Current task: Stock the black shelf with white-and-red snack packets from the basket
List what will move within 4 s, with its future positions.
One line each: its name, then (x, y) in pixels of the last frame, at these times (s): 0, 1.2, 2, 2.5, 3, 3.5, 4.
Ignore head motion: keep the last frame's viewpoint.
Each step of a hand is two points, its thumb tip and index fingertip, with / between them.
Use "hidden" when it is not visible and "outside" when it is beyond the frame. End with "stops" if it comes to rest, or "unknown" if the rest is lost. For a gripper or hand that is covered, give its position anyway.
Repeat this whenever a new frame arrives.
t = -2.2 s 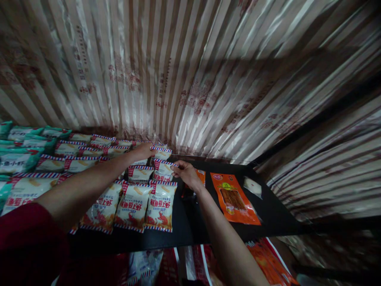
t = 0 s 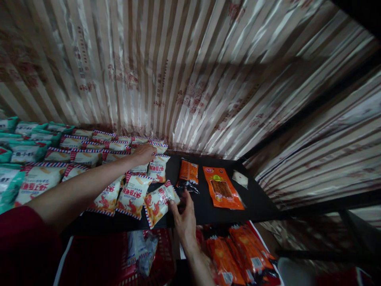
white-and-red snack packet: (161, 203) (163, 203) (164, 179) (162, 179) (159, 176) stops
left hand: (154, 156)/(155, 156) (153, 157)/(155, 157) (153, 157)/(154, 156) (153, 156)/(155, 154) (152, 156)/(155, 155) (151, 152)/(156, 152) (157, 170)/(163, 169)
right hand: (174, 200)/(186, 189) (166, 209)/(173, 201) (171, 187)/(176, 174) (165, 188)/(173, 174) (162, 187)/(170, 172) (162, 189)/(175, 175) (169, 200)/(173, 188)

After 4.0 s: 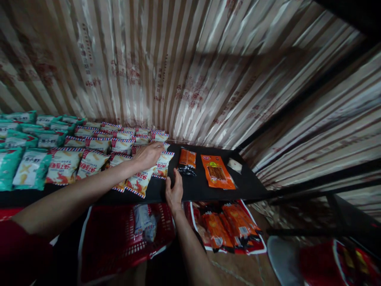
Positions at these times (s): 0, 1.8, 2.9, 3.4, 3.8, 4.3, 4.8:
white-and-red snack packet: (141, 218) (140, 218) (135, 229) (137, 230) (140, 225) (142, 233) (140, 235)
left hand: (160, 152)/(165, 153) (139, 228)/(139, 229) (130, 232)/(132, 226) (129, 229)/(132, 225) (130, 232)/(135, 225) (123, 248)/(133, 239) (114, 255)/(130, 240)
right hand: (170, 179)/(174, 169) (144, 224)/(144, 223) (146, 222)/(146, 221) (147, 220)/(145, 221) (150, 221)/(149, 222) (148, 226)/(152, 221) (143, 236)/(150, 222)

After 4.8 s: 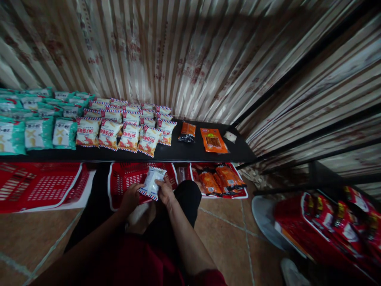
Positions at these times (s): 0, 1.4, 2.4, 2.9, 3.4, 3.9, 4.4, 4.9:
white-and-red snack packet: (153, 183) (153, 179) (152, 178) (153, 180) (150, 180) (149, 179) (146, 185) (146, 186)
left hand: (136, 192)/(146, 185) (152, 189)/(150, 179) (151, 189)/(152, 179) (153, 194)/(153, 179) (148, 192)/(149, 178) (145, 188)/(147, 178) (144, 184)/(146, 177) (142, 179)/(143, 177)
right hand: (155, 181)/(160, 174) (156, 177)/(156, 176) (153, 177)/(156, 177) (154, 177)/(157, 176) (155, 178)/(155, 177) (153, 181)/(154, 170) (152, 180)/(148, 173) (150, 180)/(148, 174)

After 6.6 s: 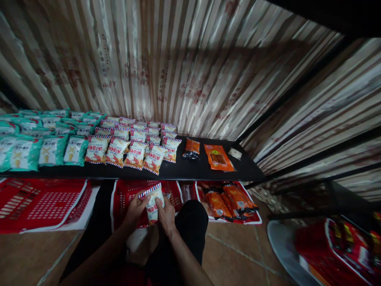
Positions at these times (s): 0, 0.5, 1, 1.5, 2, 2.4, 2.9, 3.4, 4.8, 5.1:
white-and-red snack packet: (153, 203) (158, 199) (162, 194) (172, 186) (177, 175) (179, 167) (176, 160) (175, 157) (172, 155) (172, 155)
left hand: (151, 195)/(149, 194) (157, 205)/(154, 199) (159, 200)/(158, 192) (166, 197)/(163, 184) (171, 185)/(169, 177) (169, 180)/(170, 171) (167, 176)/(169, 166) (160, 169)/(163, 162) (160, 158)/(150, 148) (160, 157)/(150, 148)

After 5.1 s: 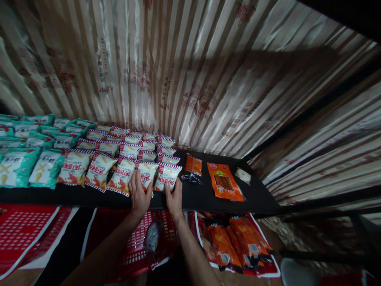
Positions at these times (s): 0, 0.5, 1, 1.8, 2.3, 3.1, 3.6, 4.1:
left hand: (150, 182)/(139, 170) (152, 178)/(142, 166) (153, 181)/(143, 169) (140, 141)/(143, 142) (145, 134)/(146, 137) (145, 134)/(145, 137) (145, 140)/(144, 144) (143, 141)/(145, 143)
right hand: (168, 184)/(173, 176) (167, 183)/(174, 175) (166, 185)/(175, 175) (172, 146)/(169, 144) (154, 136)/(153, 139) (153, 137)/(152, 139) (154, 141)/(150, 142) (155, 140)/(152, 141)

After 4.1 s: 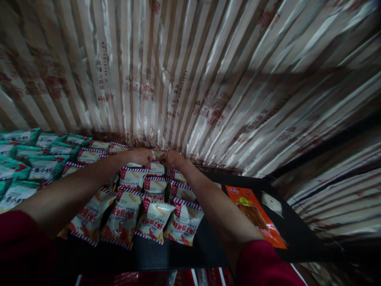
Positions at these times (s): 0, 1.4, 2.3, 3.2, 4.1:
right hand: (163, 162)/(159, 162) (162, 160)/(162, 158) (158, 178)/(154, 178) (155, 177)/(155, 175) (155, 175)/(153, 170)

